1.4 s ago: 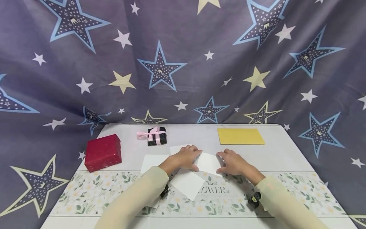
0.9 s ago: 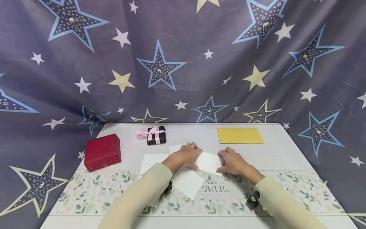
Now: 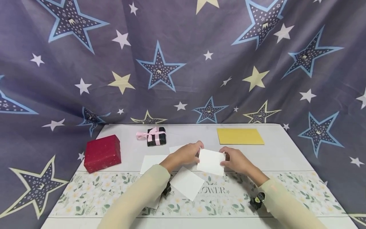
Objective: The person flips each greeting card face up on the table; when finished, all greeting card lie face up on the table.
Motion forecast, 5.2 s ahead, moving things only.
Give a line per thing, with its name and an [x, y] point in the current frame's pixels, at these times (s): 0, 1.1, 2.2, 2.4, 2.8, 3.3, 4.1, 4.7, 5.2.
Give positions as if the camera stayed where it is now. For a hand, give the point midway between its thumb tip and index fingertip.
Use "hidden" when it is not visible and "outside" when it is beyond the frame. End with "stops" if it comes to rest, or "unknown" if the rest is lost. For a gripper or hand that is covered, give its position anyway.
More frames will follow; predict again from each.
white calligraphy greeting card: [211, 162] [217, 155] [226, 161] stops
left hand: [198, 154] [203, 155] [214, 159] [214, 159] [214, 159] [213, 159] [185, 162] [177, 173] [177, 175]
right hand: [216, 158] [223, 155] [230, 156] [230, 156] [230, 157] [229, 159] [220, 160] [199, 174] [195, 178]

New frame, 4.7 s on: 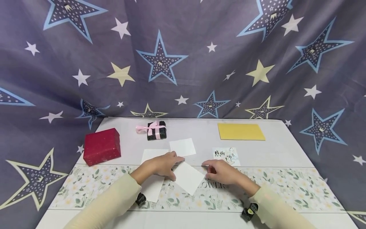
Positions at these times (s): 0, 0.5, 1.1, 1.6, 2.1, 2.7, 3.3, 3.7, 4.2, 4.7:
white calligraphy greeting card: [188, 178] [188, 179] [187, 179] [187, 178] [188, 175] [192, 164] [193, 159] [198, 161] [208, 166] [218, 172]
left hand: [177, 168] [177, 170] [177, 171] [176, 170] [178, 166] [175, 160] [178, 153] [185, 156] [194, 164] [204, 171]
right hand: [200, 170] [196, 174] [193, 176] [194, 173] [193, 172] [197, 171] [202, 158] [203, 159] [212, 163] [221, 167]

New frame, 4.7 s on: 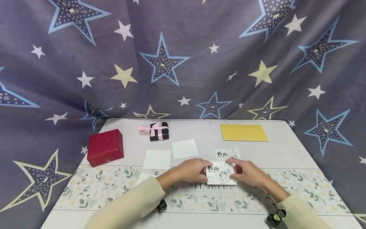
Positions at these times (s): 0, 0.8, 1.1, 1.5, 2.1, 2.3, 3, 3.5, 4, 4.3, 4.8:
white calligraphy greeting card: [221, 173] [232, 179] stops
left hand: [207, 171] [217, 180] [219, 182] [221, 182] [221, 181] [220, 180] [193, 159] [175, 148] [171, 149] stops
right hand: [223, 168] [233, 174] [235, 175] [236, 176] [235, 174] [234, 170] [224, 154] [209, 148] [195, 145] [191, 144] [191, 145]

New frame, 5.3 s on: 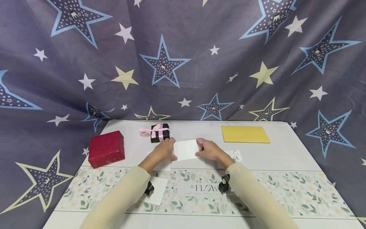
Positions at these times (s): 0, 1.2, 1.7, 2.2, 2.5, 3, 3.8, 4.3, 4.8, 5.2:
white calligraphy greeting card: [186, 149] [194, 143] [197, 150] [201, 156] stops
left hand: [173, 149] [179, 142] [186, 148] [190, 154] [191, 156] [191, 157] [187, 154] [171, 156] [149, 164] [141, 179]
right hand: [192, 146] [202, 142] [202, 149] [204, 153] [204, 155] [203, 156] [202, 154] [189, 159] [169, 174] [161, 184]

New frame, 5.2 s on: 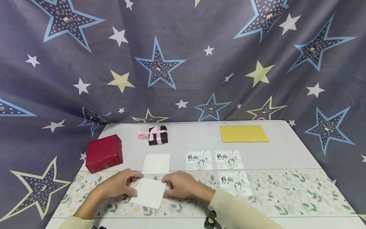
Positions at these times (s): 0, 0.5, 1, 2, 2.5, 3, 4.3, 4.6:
white calligraphy greeting card: [148, 193] [147, 193] [147, 193] [158, 176] [171, 169] [184, 172] [201, 184] [201, 184]
left hand: [138, 183] [137, 187] [137, 187] [147, 175] [157, 167] [170, 167] [190, 183] [189, 184]
right hand: [159, 187] [159, 188] [159, 188] [168, 173] [179, 168] [190, 167] [204, 179] [204, 179]

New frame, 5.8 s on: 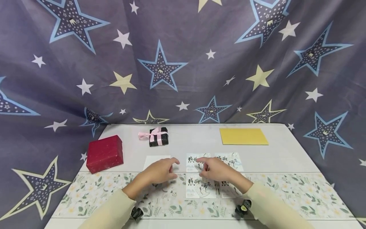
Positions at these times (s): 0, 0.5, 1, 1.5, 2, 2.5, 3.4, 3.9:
white calligraphy greeting card: [156, 162] [156, 162] [156, 162] [156, 165] [157, 164] [160, 161] [169, 151] [169, 155]
left hand: [175, 169] [152, 158] [144, 162] [144, 164] [144, 163] [146, 156] [154, 150] [159, 154]
right hand: [194, 166] [181, 162] [170, 161] [166, 160] [165, 161] [169, 156] [177, 152] [174, 154]

